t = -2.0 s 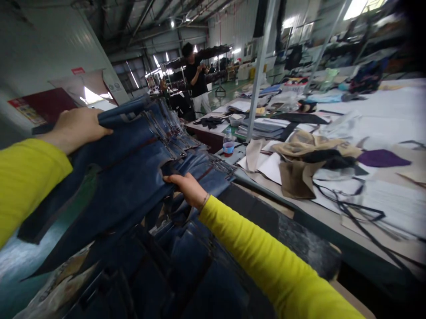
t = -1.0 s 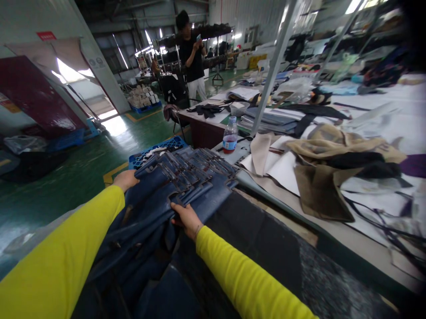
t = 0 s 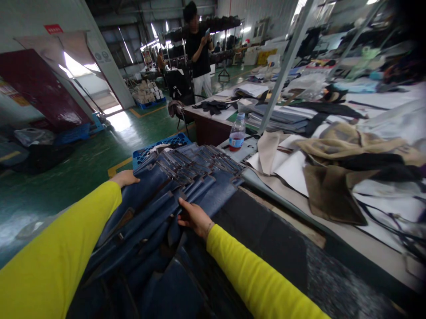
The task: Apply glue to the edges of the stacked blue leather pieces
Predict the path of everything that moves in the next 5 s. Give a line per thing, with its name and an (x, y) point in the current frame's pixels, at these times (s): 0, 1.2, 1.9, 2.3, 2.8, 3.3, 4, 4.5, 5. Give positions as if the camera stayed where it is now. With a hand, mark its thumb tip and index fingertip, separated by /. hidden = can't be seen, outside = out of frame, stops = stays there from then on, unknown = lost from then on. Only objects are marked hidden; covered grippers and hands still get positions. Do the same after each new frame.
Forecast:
blue leather piece with brown stripe: (152, 197) (155, 195) (156, 187) (157, 179) (142, 185) stops
left hand: (140, 180)/(137, 177) (141, 178)/(135, 175) (146, 175)/(145, 171) (151, 172)/(147, 159) (53, 269)/(62, 243) outside unknown
right hand: (179, 199)/(178, 205) (186, 205)/(188, 208) (210, 192)/(212, 190) (211, 199)/(214, 205) (208, 268)/(207, 261) outside outside unknown

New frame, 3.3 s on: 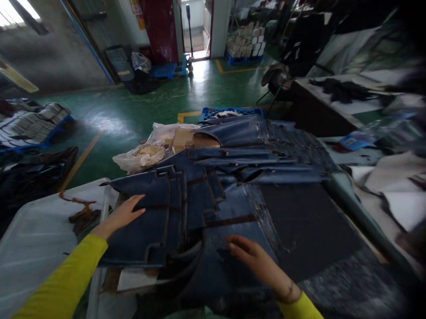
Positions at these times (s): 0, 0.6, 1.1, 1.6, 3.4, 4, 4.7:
blue leather piece with brown stripe: (230, 223) (230, 227) (230, 228) (315, 298) (334, 308) (304, 274) (299, 267)
left hand: (145, 209)/(145, 196) (214, 304)/(227, 273) (216, 256)/(223, 250) unknown
right hand: (232, 247)/(225, 242) (248, 273)/(242, 268) (228, 279)/(219, 271) outside/(303, 317) outside outside outside

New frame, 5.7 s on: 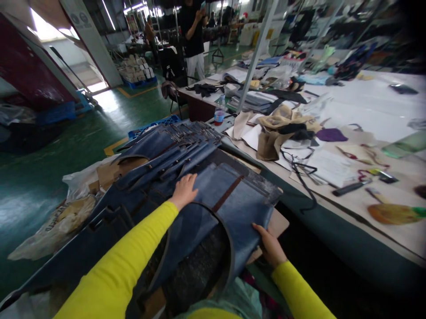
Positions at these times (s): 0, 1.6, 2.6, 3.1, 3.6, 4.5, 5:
blue leather piece with brown stripe: (226, 195) (258, 191) hidden hidden hidden hidden hidden
blue leather piece with brown stripe: hidden (200, 198) (219, 201) (223, 202) (224, 201) (213, 197) (220, 199)
left hand: (198, 192)/(199, 179) (173, 178)/(169, 168) (195, 183)/(192, 179) unknown
right hand: (252, 222)/(253, 216) (247, 266)/(231, 257) (247, 240)/(239, 256) (261, 243)/(253, 242) (259, 235)/(254, 235) (241, 229)/(240, 232) (252, 235)/(251, 228)

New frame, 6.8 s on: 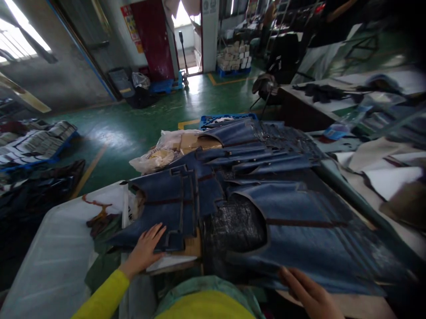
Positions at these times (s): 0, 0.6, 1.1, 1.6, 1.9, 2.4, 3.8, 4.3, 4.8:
blue leather piece with brown stripe: (162, 203) (143, 183) (203, 164) (279, 200) (289, 214) (288, 217) (288, 216) (288, 216) hidden
blue leather piece with brown stripe: hidden (166, 208) (166, 208) hidden hidden hidden (164, 201) (207, 203) (291, 207)
left hand: (160, 249)/(165, 226) (103, 179)/(109, 168) unknown
right hand: (283, 275)/(277, 273) (247, 272)/(246, 280) (257, 250)/(243, 210) (339, 260)/(321, 261) (339, 267)/(327, 267) (323, 269)/(308, 273) (267, 276)/(258, 276) (254, 291)/(246, 226) (303, 264)/(285, 253)

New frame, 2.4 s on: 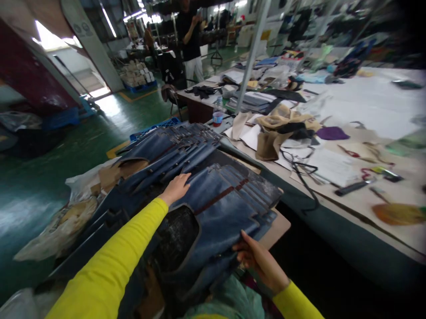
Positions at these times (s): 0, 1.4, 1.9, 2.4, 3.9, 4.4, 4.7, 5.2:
blue leather piece with brown stripe: hidden (87, 282) (133, 250) (191, 209) (210, 207) (210, 207) hidden hidden
blue leather piece with brown stripe: hidden hidden hidden hidden (108, 260) (115, 257) (124, 254) (210, 226)
left hand: (189, 184)/(190, 173) outside/(72, 318) unknown
right hand: (241, 233)/(237, 242) (200, 293)/(201, 292) outside/(154, 267) (217, 254)/(209, 249) (209, 274)/(207, 270) outside/(161, 272) outside/(172, 268) (224, 250)/(223, 254)

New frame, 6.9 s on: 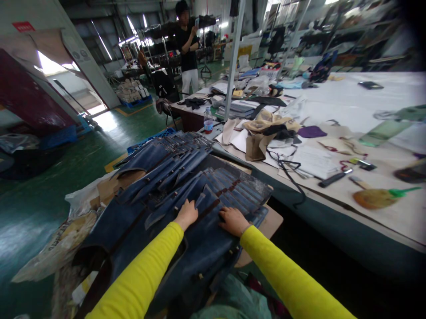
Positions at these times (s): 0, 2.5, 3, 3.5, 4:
blue leather piece with brown stripe: hidden (176, 229) (189, 224) (186, 223) (180, 225)
blue leather piece with brown stripe: hidden hidden (119, 222) (119, 222) (119, 237)
right hand: (220, 223)/(219, 217) (197, 260)/(189, 251) (194, 244)/(190, 243) (187, 257)/(185, 266) (177, 272)/(177, 274)

